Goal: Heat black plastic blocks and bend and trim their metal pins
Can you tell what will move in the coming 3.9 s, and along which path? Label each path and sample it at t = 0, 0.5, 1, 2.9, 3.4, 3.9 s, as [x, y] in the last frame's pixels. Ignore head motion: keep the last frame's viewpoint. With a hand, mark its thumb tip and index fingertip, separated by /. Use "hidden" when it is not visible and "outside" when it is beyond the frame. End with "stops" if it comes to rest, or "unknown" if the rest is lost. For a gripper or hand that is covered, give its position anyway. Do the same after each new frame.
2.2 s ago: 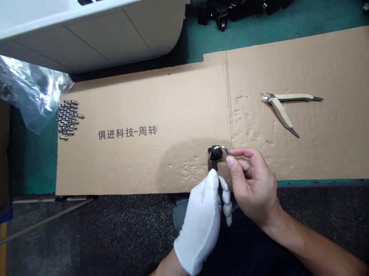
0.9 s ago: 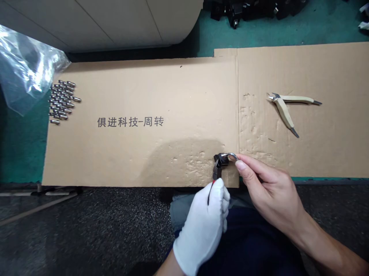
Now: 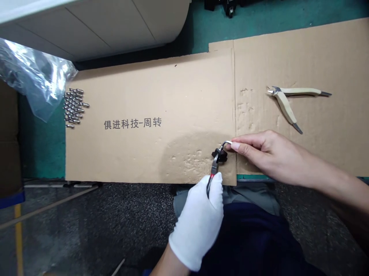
red and black handled pliers: [213, 172] [212, 169] [214, 172] hidden hidden outside
metal hex key: [229, 143] [226, 139] [217, 140] [57, 104] [112, 89] [167, 100]
left hand: [217, 185]/[221, 182] [219, 175]/[219, 182] [219, 178]/[216, 187] unknown
right hand: [233, 147]/[233, 161] [232, 141]/[237, 152] [223, 140]/[233, 147] [51, 109]/[66, 106] [103, 92]/[122, 93] [171, 102]/[166, 105]

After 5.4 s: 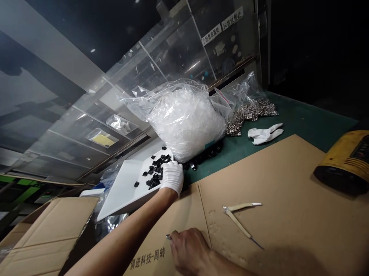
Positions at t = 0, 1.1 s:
left hand: [178, 168]/[178, 170] [174, 189]/[170, 181]

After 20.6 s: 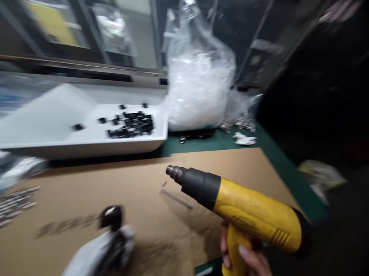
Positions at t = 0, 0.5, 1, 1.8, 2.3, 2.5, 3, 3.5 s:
red and black handled pliers: hidden hidden [125, 234] [128, 239] [133, 241] outside outside outside
metal hex key: [176, 199] [176, 199] [176, 199] [176, 199] [169, 200] [170, 201] [151, 246] [142, 241]
black plastic block: hidden hidden [120, 209] [127, 210] [147, 217] [140, 250] [150, 273] [150, 274]
yellow heat gun: [245, 211] [298, 161] [293, 166] [274, 182] [274, 182] [274, 182] hidden hidden
right hand: [245, 245]/[230, 226] [292, 176]/[304, 170] unknown

